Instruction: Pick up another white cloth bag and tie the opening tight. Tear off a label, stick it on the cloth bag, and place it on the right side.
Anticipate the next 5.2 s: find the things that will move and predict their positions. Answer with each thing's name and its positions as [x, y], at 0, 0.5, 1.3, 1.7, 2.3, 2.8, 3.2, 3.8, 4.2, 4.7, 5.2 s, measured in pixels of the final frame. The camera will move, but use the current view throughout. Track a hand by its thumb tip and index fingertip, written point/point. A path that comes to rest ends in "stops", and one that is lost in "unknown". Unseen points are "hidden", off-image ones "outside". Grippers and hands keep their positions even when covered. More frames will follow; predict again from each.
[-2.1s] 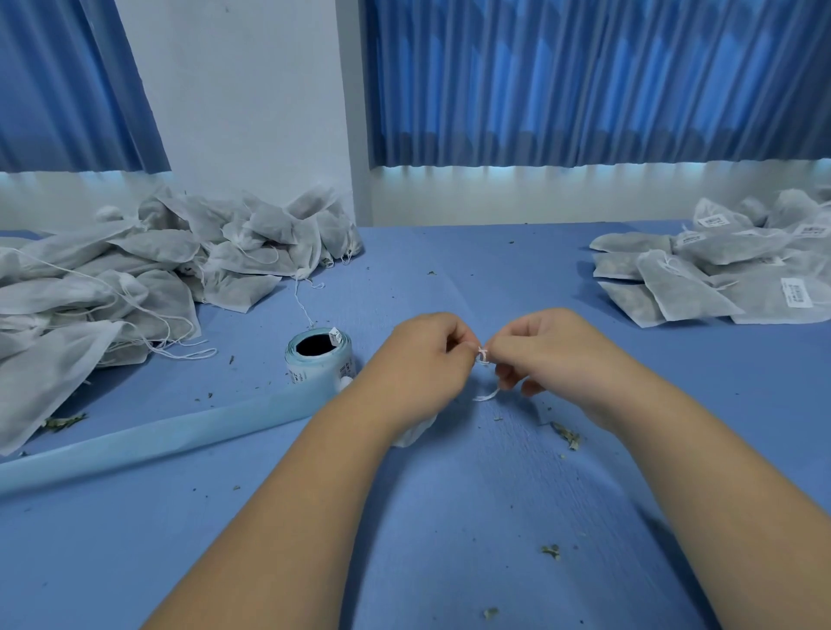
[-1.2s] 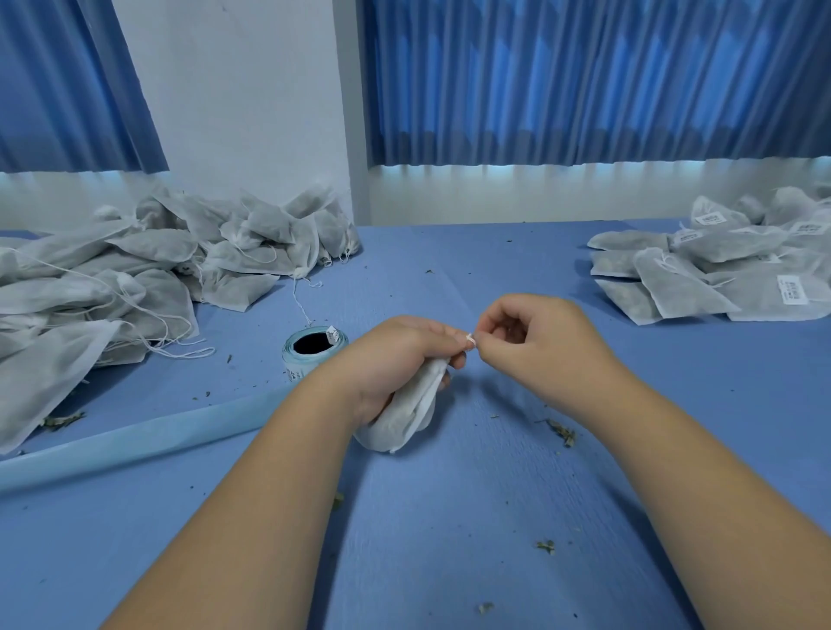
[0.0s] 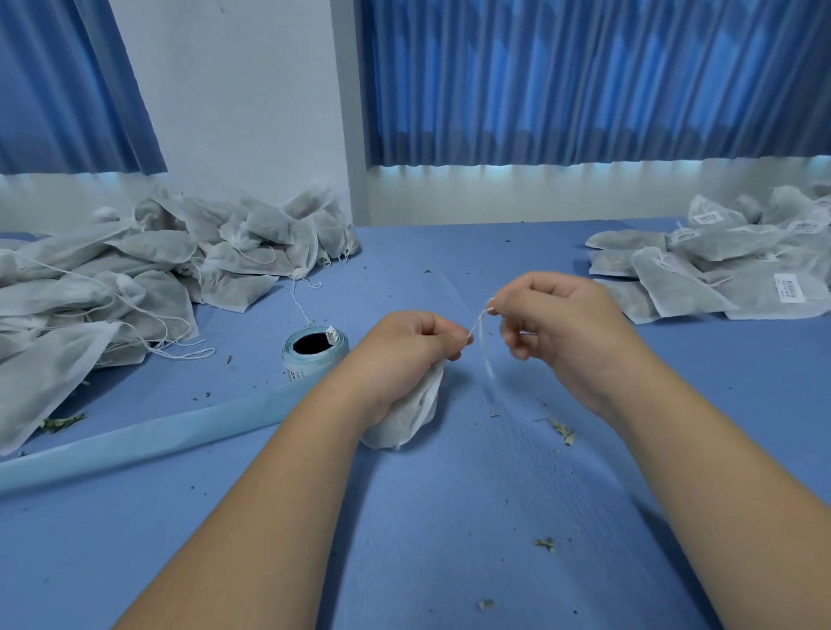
white cloth drawstring bag: [410, 409] [416, 414] [492, 374] [481, 366] [461, 347] [470, 341] [474, 354] [310, 395] [251, 418] [165, 436] [175, 436]
label roll with blue backing strip: [316, 356] [316, 356] [316, 356] [316, 356] [316, 356] [316, 356] [316, 356] [316, 356] [316, 356] [297, 369] [294, 369]
left hand: [466, 337]/[470, 345] [459, 325]/[460, 336] [501, 336]/[495, 357] [488, 325]/[473, 344] [439, 312]/[452, 319] [477, 327]/[475, 316] [503, 339]/[488, 334] [296, 392]/[314, 368] [226, 403]/[213, 406] [149, 423]/[130, 431] [155, 430]/[143, 432]
right hand: [489, 308]/[494, 317] [508, 294]/[497, 322] [593, 254]/[609, 265] [569, 244]/[594, 249] [472, 350]/[479, 346] [490, 343]/[470, 345] [496, 348]/[476, 348] [442, 379]/[425, 390] [346, 362]/[317, 348] [317, 388]/[276, 368] [301, 393]/[268, 380]

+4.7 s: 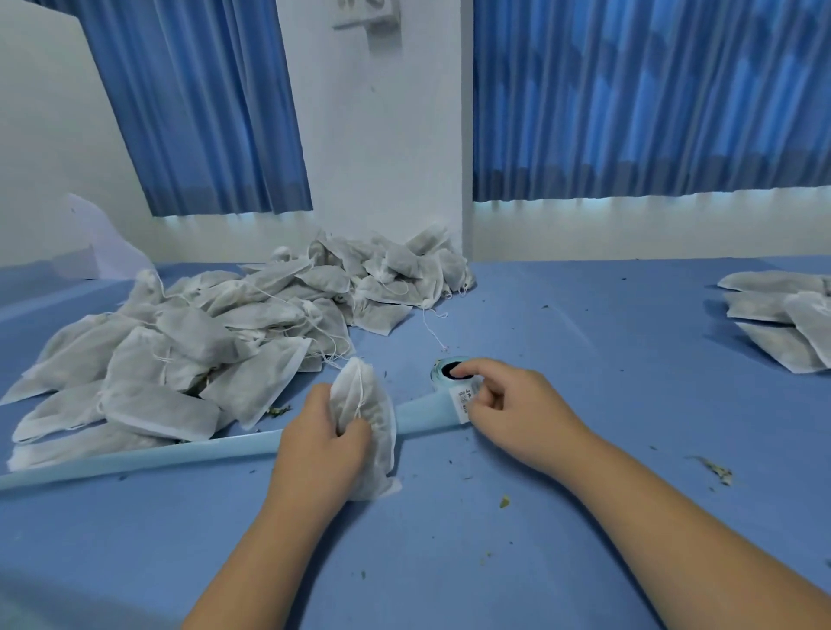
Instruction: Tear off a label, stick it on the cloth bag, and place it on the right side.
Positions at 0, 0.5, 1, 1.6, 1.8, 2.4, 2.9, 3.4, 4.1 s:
white cloth drawstring bag: [367, 429] [376, 430] [381, 431] [384, 432] [383, 432] [383, 432] [379, 432] [392, 431] [499, 459]
small white printed label: [464, 401] hidden hidden hidden hidden [498, 405] [502, 406] [518, 382] [491, 393]
left hand: [357, 418]/[345, 422] [360, 424]/[360, 423] [362, 423]/[360, 426] [370, 429]/[366, 429] [367, 427]/[360, 429] [366, 433]/[361, 430] [356, 429]/[350, 432] [373, 439]/[385, 424] [503, 426]/[497, 387]
right hand: [476, 405]/[448, 384] [462, 408]/[440, 393] [463, 406]/[463, 409] [470, 419]/[458, 405] [464, 421]/[468, 411] [468, 415]/[476, 417] [508, 399]/[496, 378] [535, 380]/[515, 357] [506, 389]/[491, 360]

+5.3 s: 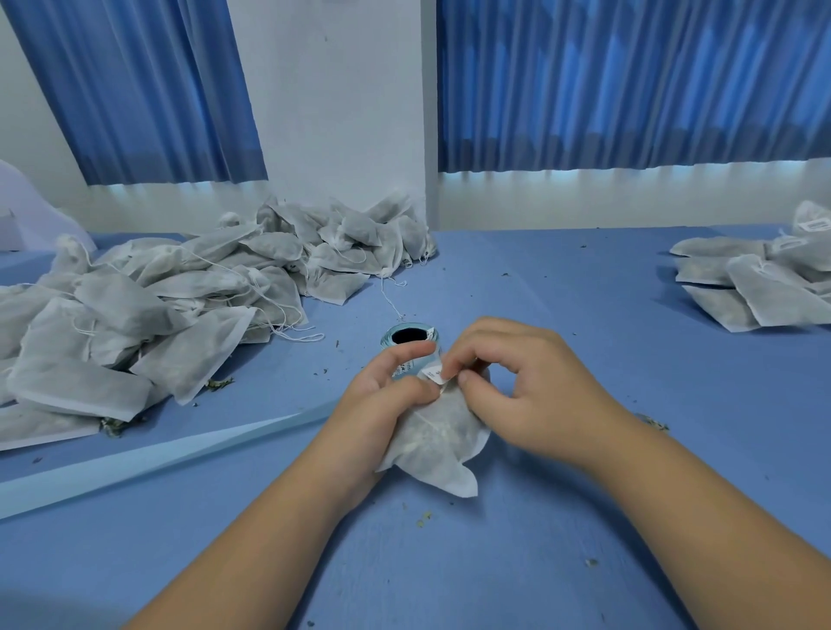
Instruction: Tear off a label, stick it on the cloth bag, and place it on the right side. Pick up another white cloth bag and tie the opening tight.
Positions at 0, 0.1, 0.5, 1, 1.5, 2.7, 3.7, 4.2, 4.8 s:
white cloth drawstring bag: [438, 433] [435, 430] [431, 416] [436, 420] [433, 429] [825, 271] stops
white cloth drawstring bag: [192, 351] [192, 351] [192, 351] [192, 351] [192, 351] [192, 351] [192, 351] [162, 341] [533, 240]
small white printed label: [434, 374] [437, 378] [430, 370] [431, 394] [432, 391] outside stops
left hand: [433, 398]/[446, 353] [425, 394]/[441, 352] [422, 359]/[421, 342] [432, 350]/[438, 368] [438, 350]/[436, 392] [672, 278]/[677, 292] [294, 320]/[298, 314] [233, 321]/[235, 302] [527, 266]/[523, 251]
right hand: [467, 374]/[444, 380] [467, 378]/[444, 383] [431, 370]/[439, 374] [428, 385]/[441, 381] [418, 399]/[431, 393] outside [442, 332]/[441, 321] [439, 340]/[437, 333] [540, 249]/[517, 258]

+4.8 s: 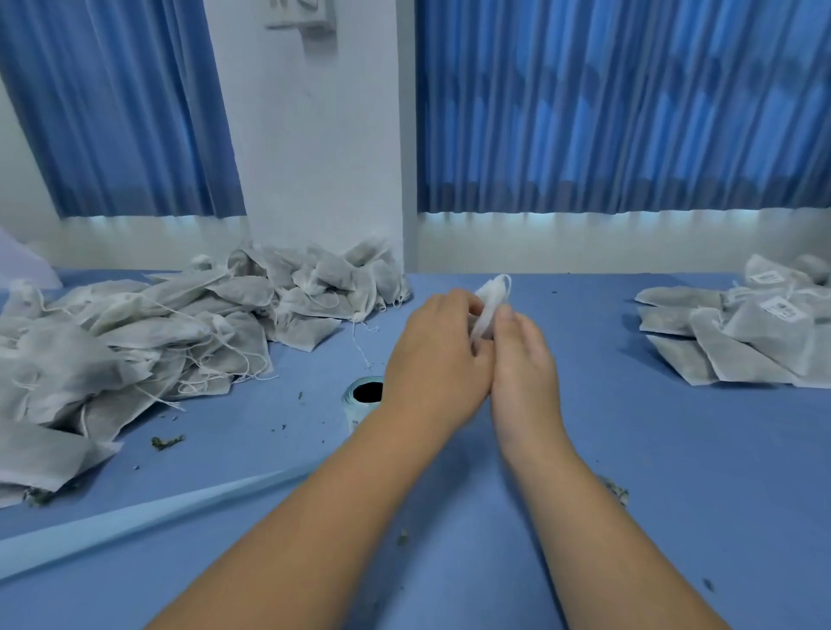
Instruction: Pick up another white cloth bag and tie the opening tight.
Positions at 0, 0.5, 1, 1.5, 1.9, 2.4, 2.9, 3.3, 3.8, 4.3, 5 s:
white cloth drawstring bag: [488, 304] [487, 340] [523, 364] [579, 404] [589, 435] [561, 436] [543, 454] [534, 447] [530, 446] [533, 452] [533, 461]
left hand: [486, 326]/[482, 311] [478, 360]/[484, 345] [477, 380]/[527, 336] [580, 388]/[583, 388] [564, 384]/[572, 404] [521, 361]/[545, 365] [535, 391]/[546, 407] [525, 397]/[527, 415] [519, 394]/[527, 412] [527, 404]/[531, 422] [541, 413]/[537, 421]
right hand: [499, 309]/[478, 317] [493, 351]/[494, 367] [578, 371]/[573, 383] [583, 375]/[577, 388] [571, 360]/[569, 370] [531, 390]/[548, 426] [561, 381]/[559, 394] [550, 401]/[543, 394] [532, 396]/[535, 410] [536, 411]/[536, 415] [545, 421]/[543, 422]

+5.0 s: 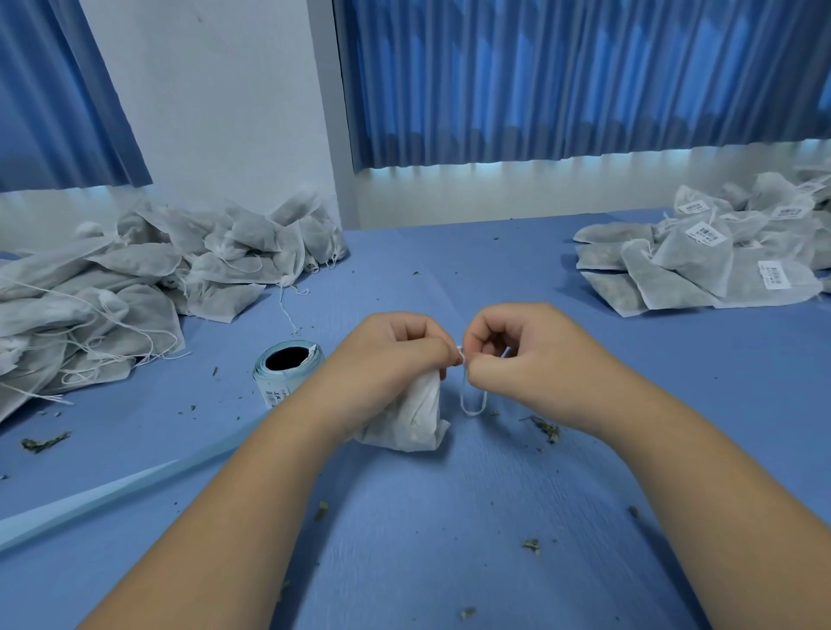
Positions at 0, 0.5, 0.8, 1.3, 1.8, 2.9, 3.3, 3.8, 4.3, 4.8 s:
left hand: [460, 359]/[458, 369] [453, 351]/[458, 362] [461, 343]/[458, 357] [453, 332]/[455, 348] [457, 338]/[464, 350] [452, 336]/[458, 360] [450, 337]/[456, 358] [449, 332]/[457, 355] [456, 331]/[459, 347] [457, 332]/[460, 346]
right hand: [468, 367]/[464, 368] [470, 349]/[470, 345] [455, 349]/[465, 335] [465, 349]/[451, 355] [461, 347]/[457, 361] [458, 347]/[463, 362] [455, 345]/[459, 356] [455, 346]/[449, 360] [464, 340]/[465, 361] [488, 318]/[495, 328]

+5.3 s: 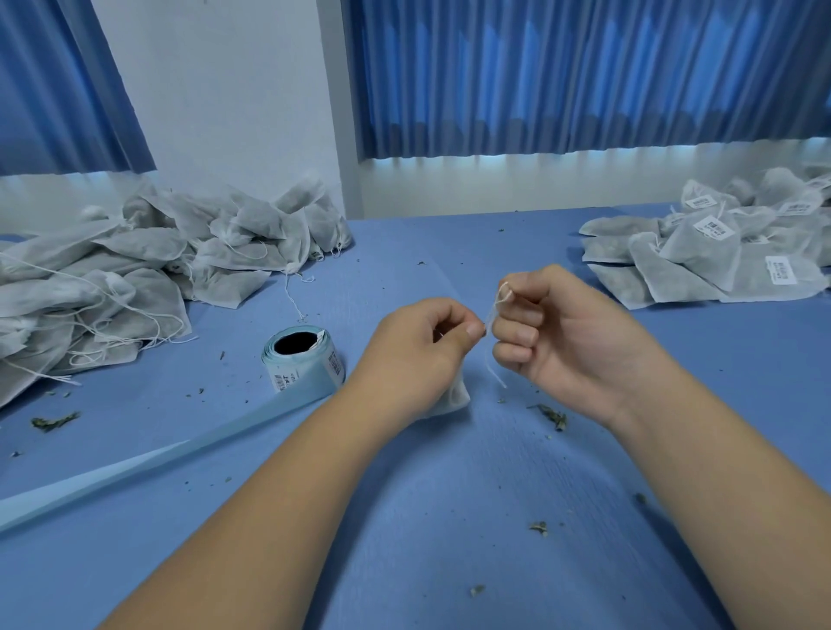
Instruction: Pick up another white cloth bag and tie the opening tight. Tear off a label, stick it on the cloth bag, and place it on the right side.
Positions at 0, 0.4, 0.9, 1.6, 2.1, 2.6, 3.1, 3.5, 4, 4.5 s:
white cloth drawstring bag: [451, 396] [452, 383] [454, 363] [448, 377] [457, 383] [456, 375] [472, 373] [463, 365] [448, 341] [424, 337]
left hand: [475, 320]/[480, 337] [447, 310]/[456, 323] [441, 312]/[451, 322] [453, 315]/[451, 337] [453, 367]/[467, 336] [482, 333]/[453, 336] [465, 352]/[472, 346] [475, 321]/[465, 344] [443, 304]/[463, 319] [431, 309]/[422, 322]
right hand: [499, 291]/[523, 304] [485, 309]/[515, 323] [472, 336]/[527, 330] [505, 315]/[534, 313] [560, 285]/[591, 278] [512, 285]/[514, 276] [517, 294]/[517, 287] [474, 330]/[466, 332] [473, 340]/[440, 324] [469, 335]/[438, 323]

